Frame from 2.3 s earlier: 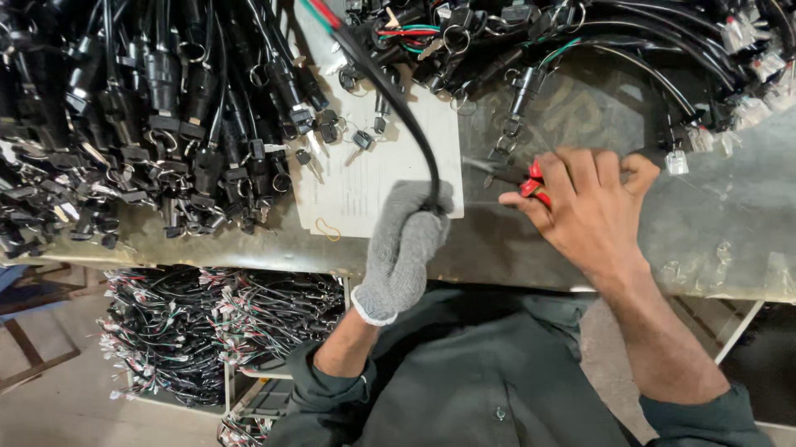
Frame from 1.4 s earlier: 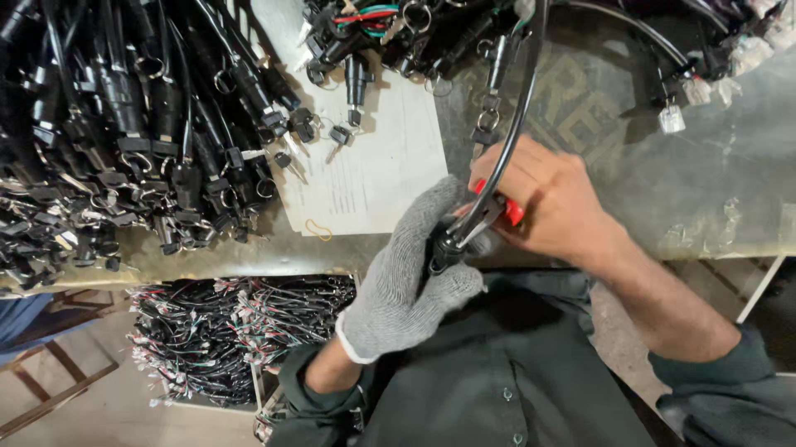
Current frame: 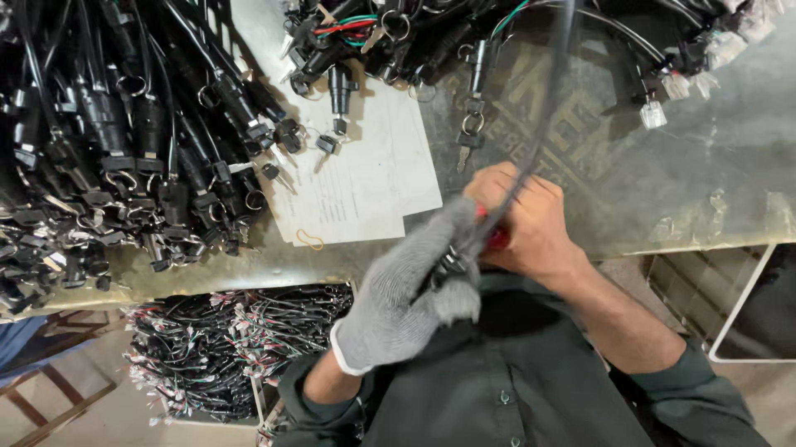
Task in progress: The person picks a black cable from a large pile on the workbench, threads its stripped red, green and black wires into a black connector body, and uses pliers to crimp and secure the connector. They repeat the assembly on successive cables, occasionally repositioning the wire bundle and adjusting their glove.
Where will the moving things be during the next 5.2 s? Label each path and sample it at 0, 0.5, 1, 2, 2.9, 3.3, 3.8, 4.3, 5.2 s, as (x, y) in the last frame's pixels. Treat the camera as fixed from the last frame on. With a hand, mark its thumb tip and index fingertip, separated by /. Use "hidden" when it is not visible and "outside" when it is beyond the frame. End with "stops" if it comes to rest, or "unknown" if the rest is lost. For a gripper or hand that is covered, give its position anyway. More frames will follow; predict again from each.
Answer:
red and yellow needle-nose pliers: (493, 231) (490, 225) (514, 243) (517, 161) stops
black cable with key switch: (532, 159) (526, 152) (574, 153) hidden hidden hidden hidden hidden hidden
black cable with key switch: hidden hidden hidden (539, 176) (429, 196) (591, 300) (405, 153) (342, 252) (339, 166)
left hand: (471, 289)/(458, 205) (484, 279)/(448, 197) (481, 300)/(480, 219) (495, 264)/(483, 218) (366, 225)/(401, 202) (570, 331)/(591, 282) (402, 220)/(434, 220) (447, 248)/(407, 207) (467, 239)/(461, 198)
right hand: (456, 223)/(472, 204) (465, 236)/(486, 216) (452, 214)/(481, 207) (516, 195)/(539, 202) (448, 217)/(451, 204) (659, 292)/(692, 309) (505, 137)/(490, 120) (472, 228)/(467, 186) (470, 235)/(454, 236)

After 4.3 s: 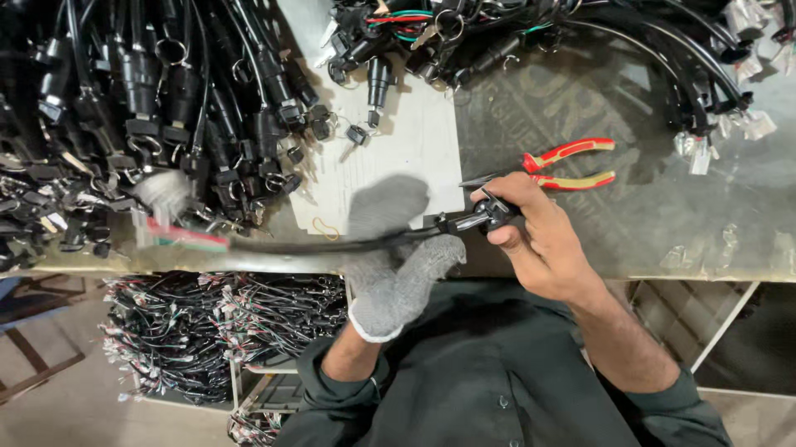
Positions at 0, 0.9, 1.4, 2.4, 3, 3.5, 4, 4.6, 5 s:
black cable with key switch: (354, 245) (362, 158) (347, 320) (402, 95) (411, 84) (422, 88) (440, 80) (441, 75) (451, 79)
left hand: (459, 252)/(425, 207) (484, 245)/(482, 204) (465, 295)/(472, 270) (407, 178)/(421, 150) (396, 163)/(422, 134) (404, 171)/(431, 142) (416, 180)/(441, 150) (416, 179)/(442, 147) (421, 185)/(447, 154)
right hand: (486, 235)/(486, 193) (482, 241)/(464, 241) (467, 289)/(437, 277) (454, 297)/(454, 287) (456, 269)/(440, 264) (455, 243)/(441, 235) (464, 240)/(449, 230) (456, 250)/(440, 241) (482, 220)/(470, 205)

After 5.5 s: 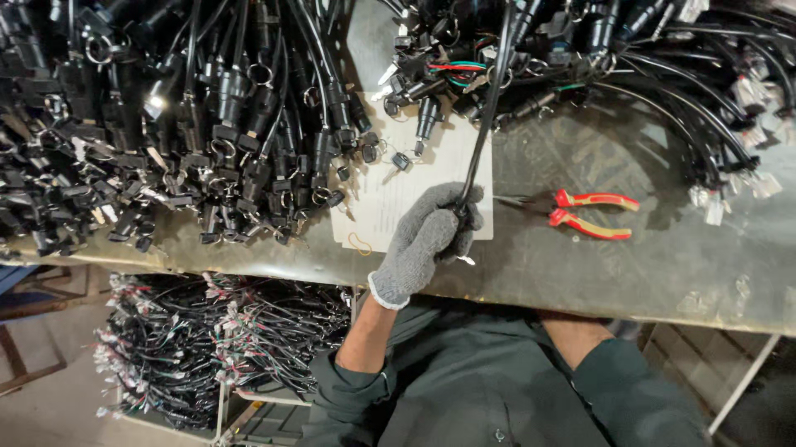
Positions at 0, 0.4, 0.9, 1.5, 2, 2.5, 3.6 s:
red and yellow needle-nose pliers: (570, 211) (570, 211) (570, 211) (565, 212) (537, 236) (526, 239) (531, 256)
black cable with key switch: (483, 132) (474, 122) (475, 125) (522, 157) (591, 154) (539, 151) (586, 166)
left hand: (448, 215)/(472, 192) (447, 206)/(463, 186) (442, 211)/(462, 192) (459, 235)/(481, 215) (480, 275)/(480, 225) (503, 285)/(480, 199) (490, 296)/(492, 219)
right hand: (501, 233)/(500, 215) (533, 264)/(542, 240) (525, 391)/(543, 389) (555, 232)/(583, 205) (528, 244)/(528, 227) (523, 248)/(524, 223) (498, 242)/(522, 234)

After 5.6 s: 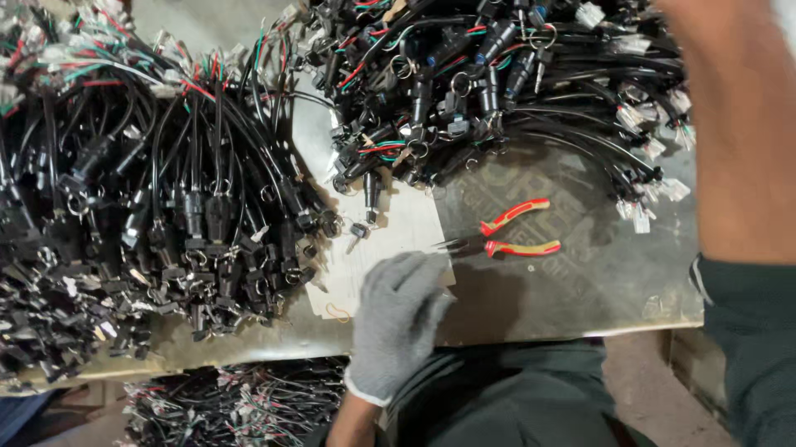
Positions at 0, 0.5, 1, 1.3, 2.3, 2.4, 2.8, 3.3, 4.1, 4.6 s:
black cable with key switch: hidden (546, 280) (414, 334) (432, 323) (442, 257) (418, 259) (368, 313) (359, 311) (339, 306) (395, 215)
left hand: (447, 299)/(441, 259) (465, 307)/(432, 252) (458, 313)/(444, 279) (368, 311)/(388, 295) (435, 300)/(465, 295) (430, 293)/(446, 271) (460, 318)/(416, 275) (459, 311)/(410, 248) (463, 344)/(462, 321) (455, 299)/(456, 259)

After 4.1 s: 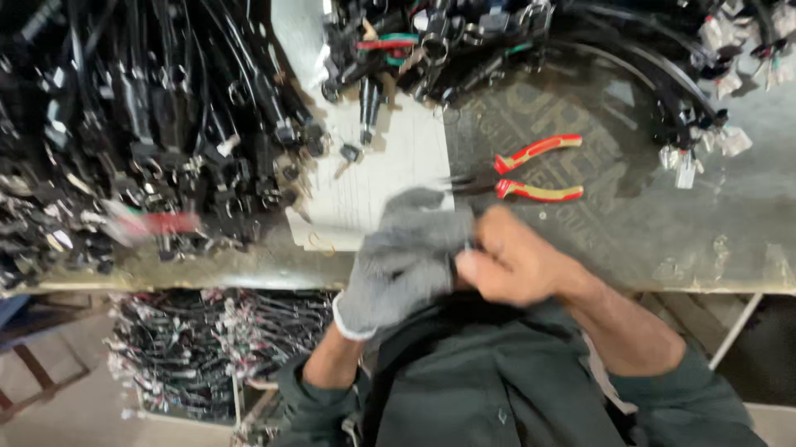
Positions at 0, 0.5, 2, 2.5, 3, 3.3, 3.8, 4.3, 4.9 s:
red and yellow needle-nose pliers: (515, 175) (515, 175) (491, 232) (507, 243) (497, 234) (506, 244) (506, 237) (496, 199) (499, 180)
black cable with key switch: (323, 236) (394, 137) (490, 155) (514, 159) (545, 157) (574, 163) (608, 190) (256, 160) hidden
left hand: (456, 288)/(458, 263) (453, 239)/(459, 195) (470, 280)/(436, 207) (446, 266)/(438, 218) (464, 292)/(465, 216) (476, 295)/(480, 224) (490, 301)/(499, 224) (279, 251)/(240, 178) (400, 269)/(385, 219)
right hand: (464, 270)/(450, 266) (470, 223)/(472, 201) (476, 235)/(475, 213) (495, 247)/(509, 231) (457, 230)/(483, 218) (448, 247)/(481, 228) (465, 216)/(489, 221) (461, 207)/(496, 175) (450, 230)/(455, 199)

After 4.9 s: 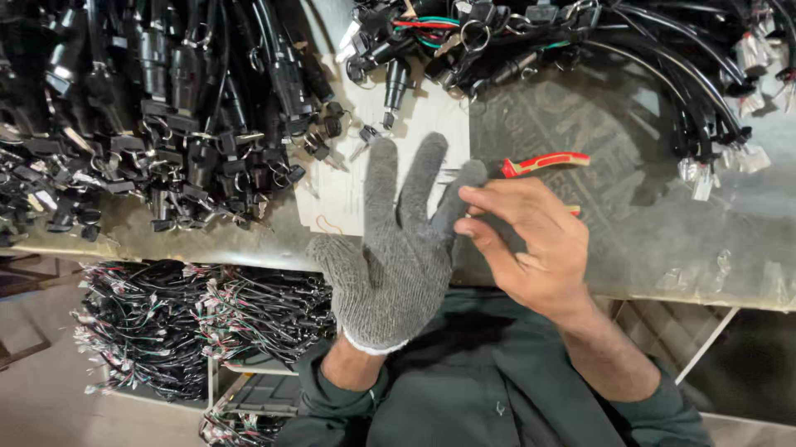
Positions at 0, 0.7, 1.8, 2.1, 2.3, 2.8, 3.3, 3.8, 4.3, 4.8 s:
left hand: (405, 259)/(391, 208) (409, 248)/(396, 197) (481, 240)/(438, 173) (405, 232)/(388, 183) (435, 260)/(419, 228) (451, 265)/(450, 236) (383, 215)/(409, 167) (419, 213)/(413, 186) (421, 210)/(421, 190) (434, 225)/(444, 205)
right hand: (460, 224)/(472, 192) (487, 216)/(495, 206) (465, 239)/(473, 219) (454, 209)/(476, 177) (449, 240)/(443, 198) (476, 201)/(469, 176) (483, 234)/(444, 214) (453, 161)/(438, 124) (473, 177)/(435, 161) (454, 191)/(425, 164)

